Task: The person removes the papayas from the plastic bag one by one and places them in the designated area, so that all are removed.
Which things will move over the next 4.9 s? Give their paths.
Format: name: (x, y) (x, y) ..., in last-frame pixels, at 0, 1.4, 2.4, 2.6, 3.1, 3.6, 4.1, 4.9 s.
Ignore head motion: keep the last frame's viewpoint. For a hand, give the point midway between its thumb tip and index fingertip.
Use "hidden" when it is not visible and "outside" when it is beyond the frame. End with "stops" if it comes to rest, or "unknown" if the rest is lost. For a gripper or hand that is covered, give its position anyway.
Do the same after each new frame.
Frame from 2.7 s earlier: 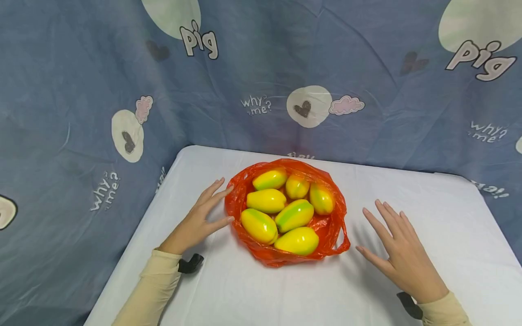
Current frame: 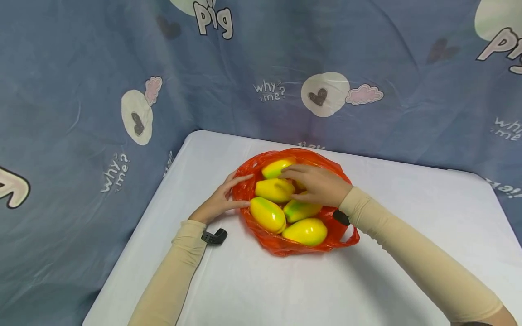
yellow-green papaya: (275, 189) (271, 190) (278, 185) (279, 184) (289, 182) (303, 183) (320, 184) (350, 187)
right hand: (277, 188) (261, 195) (269, 186) (271, 185) (282, 181) (298, 183) (317, 184) (347, 188)

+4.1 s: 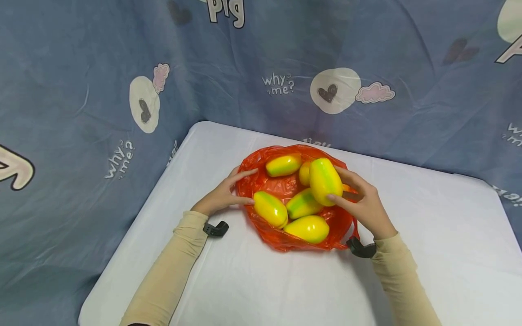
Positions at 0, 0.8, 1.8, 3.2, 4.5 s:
yellow-green papaya: (325, 182) (357, 186) (379, 193) (389, 201) (390, 202)
right hand: (323, 182) (352, 187) (374, 196) (383, 199) (381, 203)

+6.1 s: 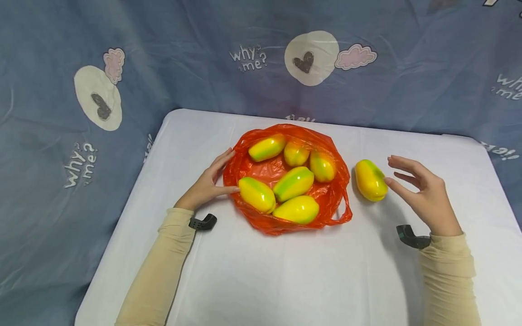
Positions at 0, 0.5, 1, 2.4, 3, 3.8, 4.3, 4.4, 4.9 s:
yellow-green papaya: (294, 183) (294, 183) (294, 183) (291, 187) (290, 187) (291, 182) (292, 177) (293, 175) (303, 165)
right hand: (378, 171) (351, 170) (318, 177) (281, 187) (280, 185) (281, 184) (283, 177) (285, 175) (297, 165)

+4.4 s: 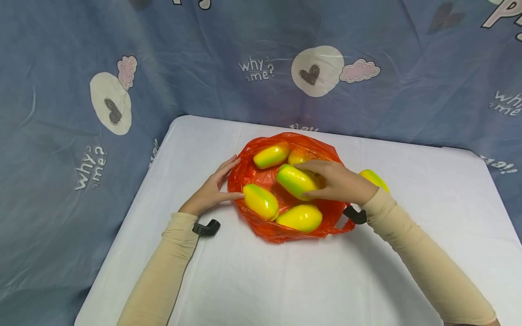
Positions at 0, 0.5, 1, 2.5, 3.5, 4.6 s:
yellow-green papaya: (297, 182) (308, 172) (327, 169) (403, 170) (405, 184) hidden
right hand: (290, 182) (302, 173) (322, 169) (400, 169) (401, 180) unknown

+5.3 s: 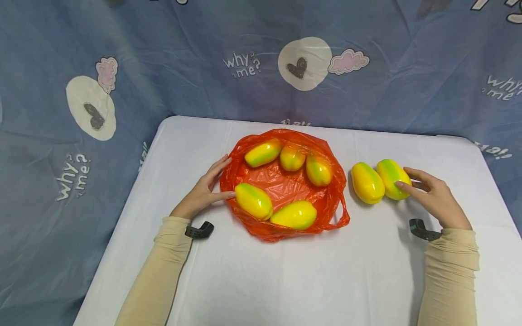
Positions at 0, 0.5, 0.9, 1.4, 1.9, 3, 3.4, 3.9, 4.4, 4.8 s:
right hand: (390, 175) (391, 176) (391, 176) (390, 177) (391, 177) (391, 177) (389, 177) (389, 177) (393, 174) (400, 166)

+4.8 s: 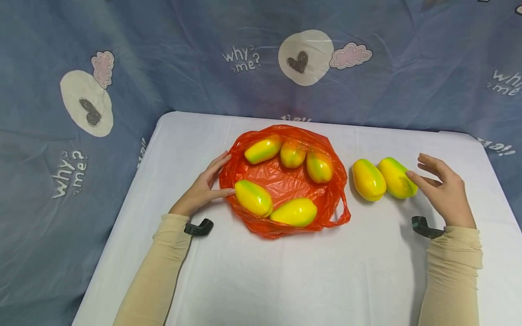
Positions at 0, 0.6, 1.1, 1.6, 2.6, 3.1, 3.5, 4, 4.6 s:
right hand: (402, 163) (395, 164) (376, 162) (340, 161) (281, 180) (263, 183) (246, 186) (237, 195) (236, 198)

